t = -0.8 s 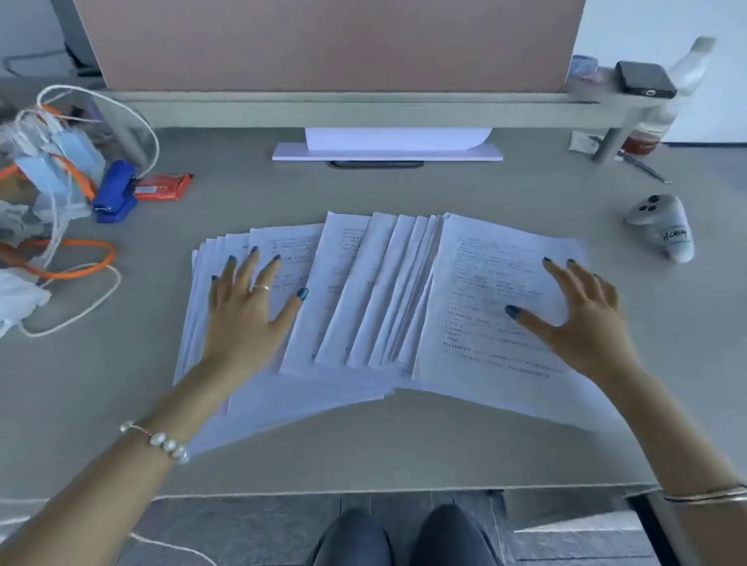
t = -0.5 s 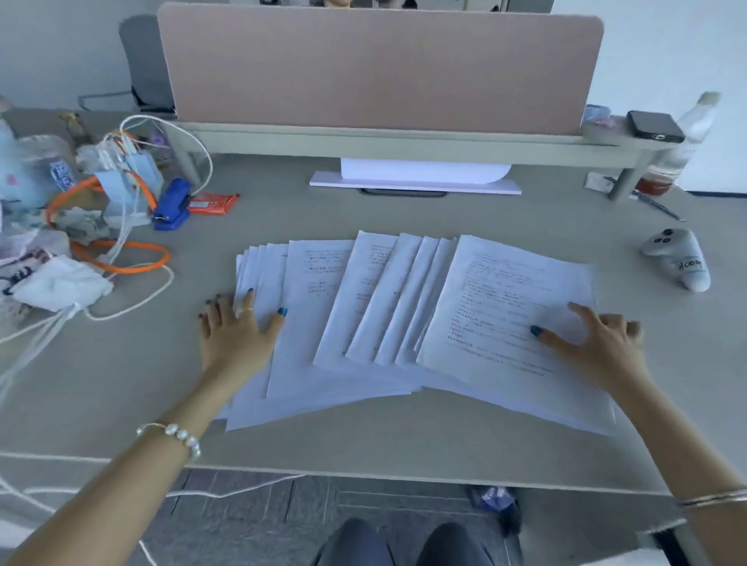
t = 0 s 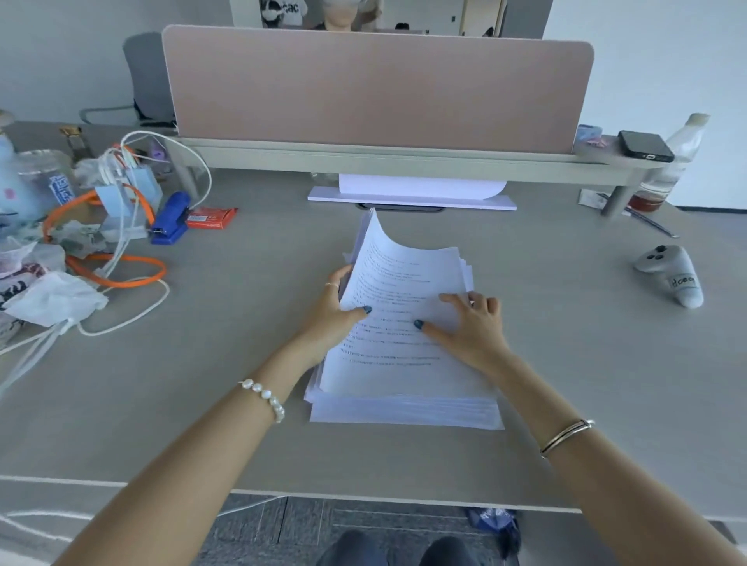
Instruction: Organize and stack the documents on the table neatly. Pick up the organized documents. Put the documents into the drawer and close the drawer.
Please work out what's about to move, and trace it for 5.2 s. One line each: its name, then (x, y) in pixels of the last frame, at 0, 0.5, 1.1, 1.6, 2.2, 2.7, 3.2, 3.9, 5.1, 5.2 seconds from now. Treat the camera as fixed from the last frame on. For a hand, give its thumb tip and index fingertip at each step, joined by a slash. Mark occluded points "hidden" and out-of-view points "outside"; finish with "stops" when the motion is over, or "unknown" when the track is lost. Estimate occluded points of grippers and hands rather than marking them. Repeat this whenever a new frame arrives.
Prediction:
stack of printed white documents: (403, 327) (437, 239) (434, 226) (703, 268) outside outside outside outside hidden hidden
left hand: (369, 308)/(356, 270) (393, 252)/(374, 191) (400, 289)/(396, 278) (632, 333)/(636, 308) outside outside outside outside outside outside
right hand: (420, 323)/(441, 295) (478, 258)/(503, 238) (489, 298)/(488, 275) outside outside outside outside outside outside outside

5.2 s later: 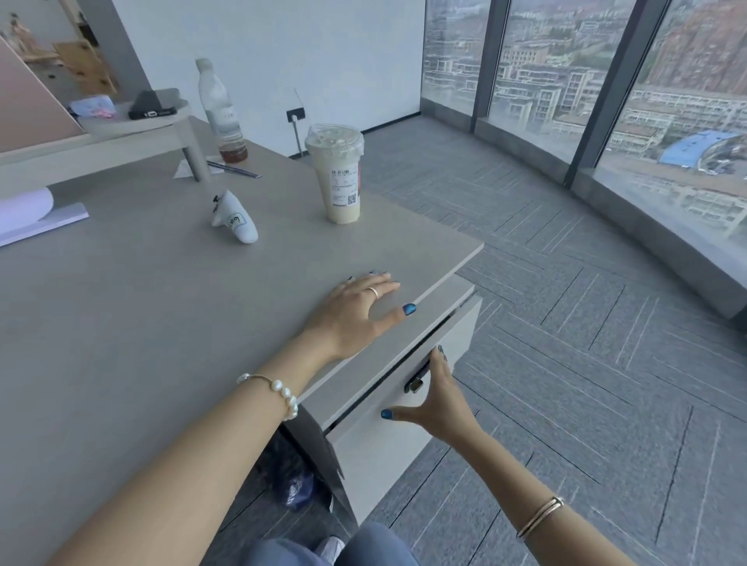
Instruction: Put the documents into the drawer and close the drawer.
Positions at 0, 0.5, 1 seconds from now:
right hand: (380, 413)/(415, 359) (367, 398)/(411, 352) (370, 400)/(418, 340)

